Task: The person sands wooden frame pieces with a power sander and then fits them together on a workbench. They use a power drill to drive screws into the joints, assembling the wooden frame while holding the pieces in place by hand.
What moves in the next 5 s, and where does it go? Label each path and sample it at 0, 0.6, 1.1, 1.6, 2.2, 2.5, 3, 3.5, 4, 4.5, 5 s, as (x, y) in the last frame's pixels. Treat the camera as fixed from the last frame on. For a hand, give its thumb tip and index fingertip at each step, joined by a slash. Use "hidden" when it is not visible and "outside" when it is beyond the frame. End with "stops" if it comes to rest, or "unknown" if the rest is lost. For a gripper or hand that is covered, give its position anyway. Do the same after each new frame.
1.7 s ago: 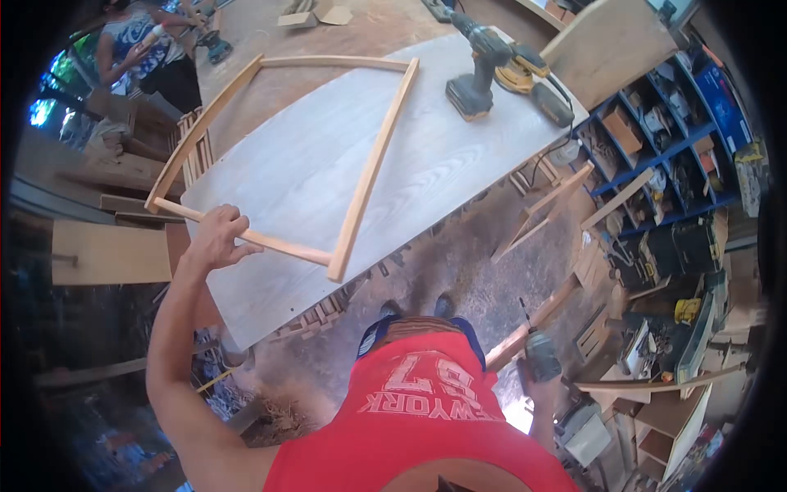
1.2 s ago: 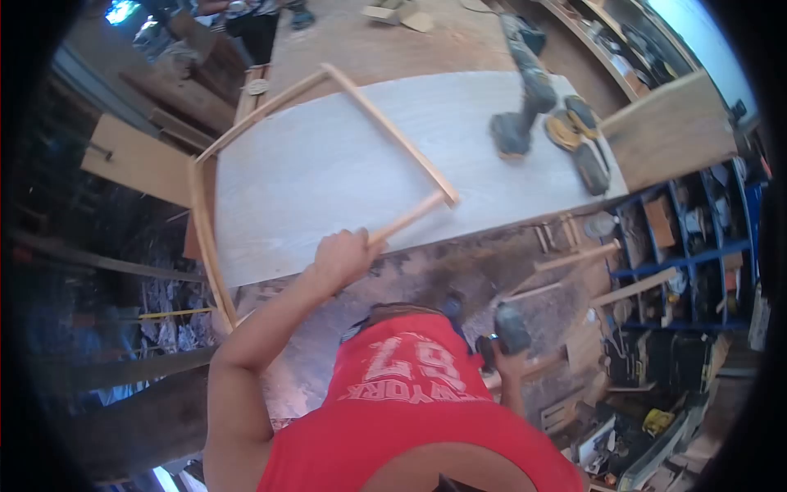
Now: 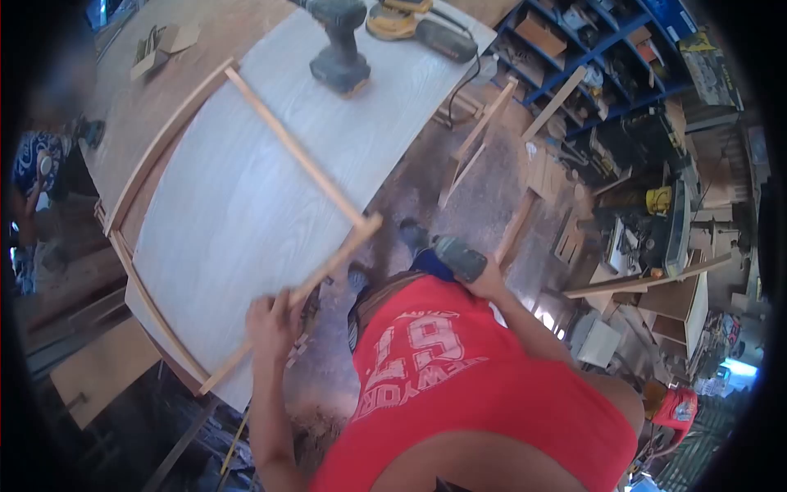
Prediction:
wooden frame: (307, 285) (339, 217) (314, 230) (322, 227) (331, 222) (328, 224) (319, 227) (284, 226) (261, 250) (254, 266) (254, 267)
grey impact driver with long bit: (460, 258) (452, 262) (432, 234) (429, 235) (437, 226) (435, 222) (486, 273) (476, 273) (397, 343) (326, 369) (320, 371)
left hand: (297, 307)/(288, 293) (344, 227)/(326, 203) (389, 138)/(379, 148) (390, 143)/(379, 160) (385, 146)/(375, 160) (379, 144)/(371, 156) (299, 264)/(281, 251) (256, 331)/(246, 343) (253, 302)/(249, 299) (250, 323)/(246, 320) (248, 322)/(246, 321)
right hand: (451, 277)/(454, 254) (434, 276)/(437, 257) (418, 250)/(418, 233) (417, 248)/(416, 232) (433, 238)/(428, 206) (431, 229)/(424, 200) (474, 286)/(474, 270) (467, 287)/(472, 269) (388, 351)/(377, 330) (324, 373)/(311, 350) (315, 384)/(304, 349)

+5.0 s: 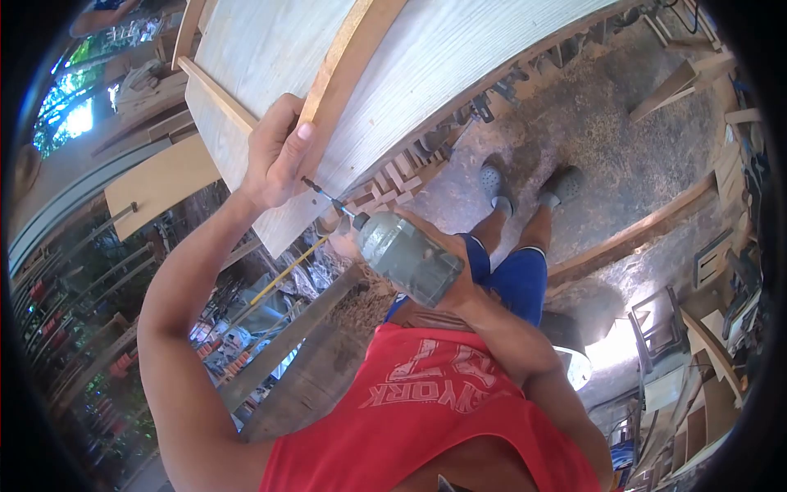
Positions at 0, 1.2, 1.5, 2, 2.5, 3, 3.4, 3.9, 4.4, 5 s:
wooden frame: (359, 37) (360, 27) (381, 4) outside outside (314, 119) stops
grey impact driver with long bit: (409, 258) (419, 274) (432, 278) (408, 274) (455, 290) (592, 371) (593, 349) (539, 321) (576, 267) (541, 299)
left hand: (307, 124)/(313, 126) (305, 124)/(315, 120) (300, 139)/(298, 98) (314, 188)/(331, 174) (300, 183)/(310, 175) (329, 272)/(333, 258) (386, 280)/(382, 273) (448, 264)/(450, 266) (460, 217)/(458, 221) (450, 257)/(451, 257)
right hand: (389, 275)/(400, 208) (398, 291)/(403, 223) (422, 300)/(432, 228) (412, 309)/(419, 252) (451, 328)/(494, 279) (555, 366)/(615, 336) (566, 350)/(585, 337) (538, 334)/(537, 304) (559, 275)/(568, 246) (537, 313)/(539, 276)

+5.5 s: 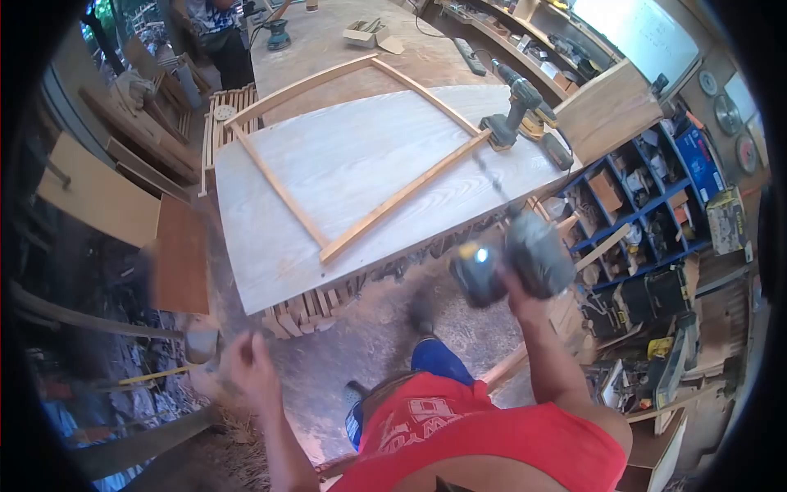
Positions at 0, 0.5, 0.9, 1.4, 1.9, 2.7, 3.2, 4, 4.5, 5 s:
wooden frame: (412, 191) (412, 191) (420, 187) (422, 182) (411, 190) (425, 178) (422, 180) (425, 201) stops
grey impact driver with long bit: (529, 255) (431, 102) (432, 104) stops
cordless drill with countersink bit: (516, 107) (516, 107) (516, 107) (511, 103) (571, 122) (445, 293) (430, 287) (420, 311) (422, 304) (420, 301)
dark screw: hidden (413, 135) (455, 125) (455, 125) hidden hidden hidden hidden hidden hidden
left hand: (258, 338)/(250, 333) (408, 144)/(402, 140) (441, 172)/(429, 162) (444, 167)/(435, 162) (386, 192)/(374, 184) (427, 195)/(413, 194) (427, 196)/(415, 195) (416, 215)/(406, 215) stops
right hand: (494, 268)/(500, 251) (441, 88)/(444, 80) (452, 98)/(450, 91) (507, 110)/(514, 102) (563, 121)/(562, 111) (442, 309)/(442, 290) (421, 301)/(420, 287) (407, 328)/(410, 303) (414, 316)/(416, 294) (415, 315)/(416, 289)

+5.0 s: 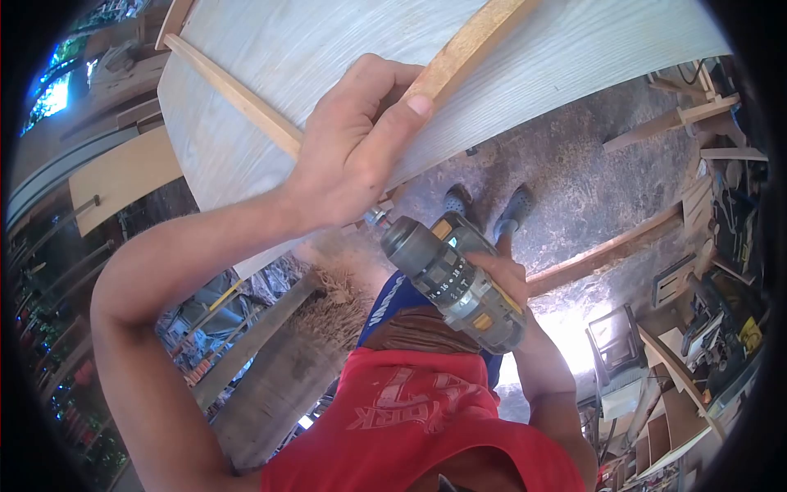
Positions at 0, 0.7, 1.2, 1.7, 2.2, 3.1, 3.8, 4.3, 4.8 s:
wooden frame: (486, 31) (414, 57) (389, 17) outside outside outside hidden hidden hidden
cordless drill with countersink bit: (461, 285) (511, 322) (533, 335) (609, 392) (686, 359) (696, 392) hidden hidden hidden
left hand: (417, 100)/(421, 88) (417, 84)/(420, 83) (365, 59)/(386, 59) (411, 81)/(399, 70) (388, 82)/(386, 64) (315, 252)/(296, 221) (149, 393)/(156, 263) (145, 437)/(141, 274) unknown
right hand: (450, 303)/(457, 256) (497, 334)/(514, 299) (531, 341)/(536, 314) (580, 418)/(600, 387) (660, 406)/(686, 345) (676, 420)/(691, 378) unknown

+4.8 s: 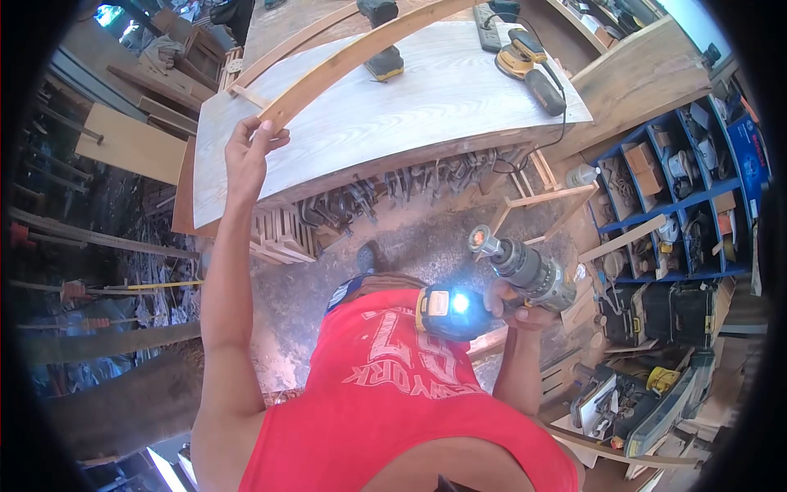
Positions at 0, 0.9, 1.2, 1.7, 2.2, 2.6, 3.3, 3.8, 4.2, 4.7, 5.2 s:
wooden frame: (357, 53) (396, 115) (393, 113) (401, 131) (407, 133) (408, 135) (406, 131) (404, 119) (416, 122) stops
cordless drill with countersink bit: (523, 277) (479, 256) (435, 244) (383, 232) (378, 229) (373, 222) (380, 234) (472, 253) (522, 155) (530, 65) (509, 45)
left hand: (267, 120)/(269, 119) (313, 188)/(307, 180) (286, 131)/(282, 127) (308, 121)/(303, 108) (309, 120)/(307, 113) (311, 120)/(307, 126) (309, 117)/(307, 124) (309, 117)/(307, 118) (326, 123)/(319, 110) (389, 71)/(383, 63) (444, 37)/(443, 29)
right hand: (525, 316)/(504, 283) (475, 292)/(464, 254) (422, 271)/(421, 253) (371, 255)/(375, 241) (367, 245)/(370, 234) (362, 237)/(365, 227) (379, 251)/(383, 235) (451, 273)/(456, 263) (497, 165)/(505, 158) (530, 78)/(524, 61) (524, 54)/(496, 37)

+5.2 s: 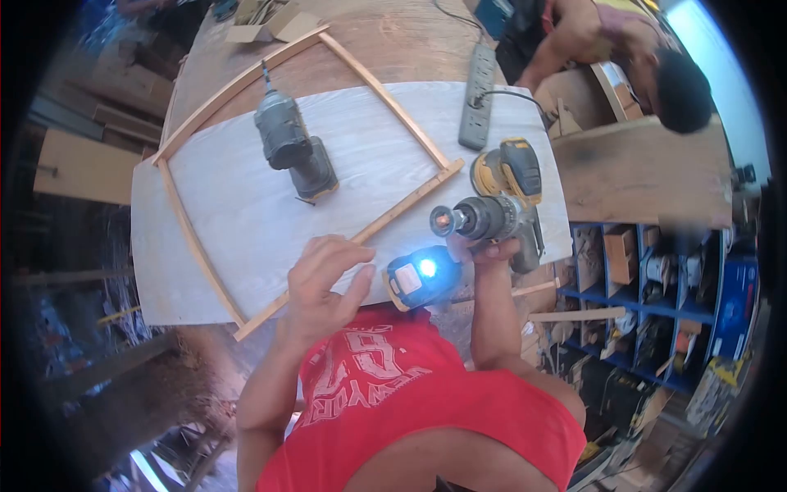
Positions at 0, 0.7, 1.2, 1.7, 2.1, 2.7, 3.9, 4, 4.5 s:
wooden frame: (375, 226) (375, 226) (375, 226) (375, 226) (375, 226) (375, 226) (375, 226) (375, 226) (255, 240)
grey impact driver with long bit: (293, 141) (293, 141) (293, 141) (301, 126) (303, 387) (324, 449) (304, 398) (303, 397) (298, 395)
cordless drill with countersink bit: (482, 228) (365, 105) (369, 106) (369, 106) (369, 106) hidden hidden hidden hidden
dark screw: hidden (301, 206) (218, 309) (224, 338) (230, 364) (241, 399) (262, 346) (261, 345) (253, 335)
left hand: (361, 266)/(363, 251) (295, 214)/(292, 208) (217, 317)/(216, 313) (172, 355)/(177, 347) (159, 335)/(166, 316) (234, 399)/(236, 371) (251, 348)/(259, 336) (248, 348)/(258, 337) (233, 287)/(231, 293)
right hand: (497, 255)/(468, 209) (357, 125)/(358, 110) (356, 193)/(383, 152) (266, 153)/(281, 133) (261, 384)/(257, 357) (300, 452)/(300, 437) (300, 400)/(298, 373) (298, 399)/(297, 372) (292, 392)/(292, 370)

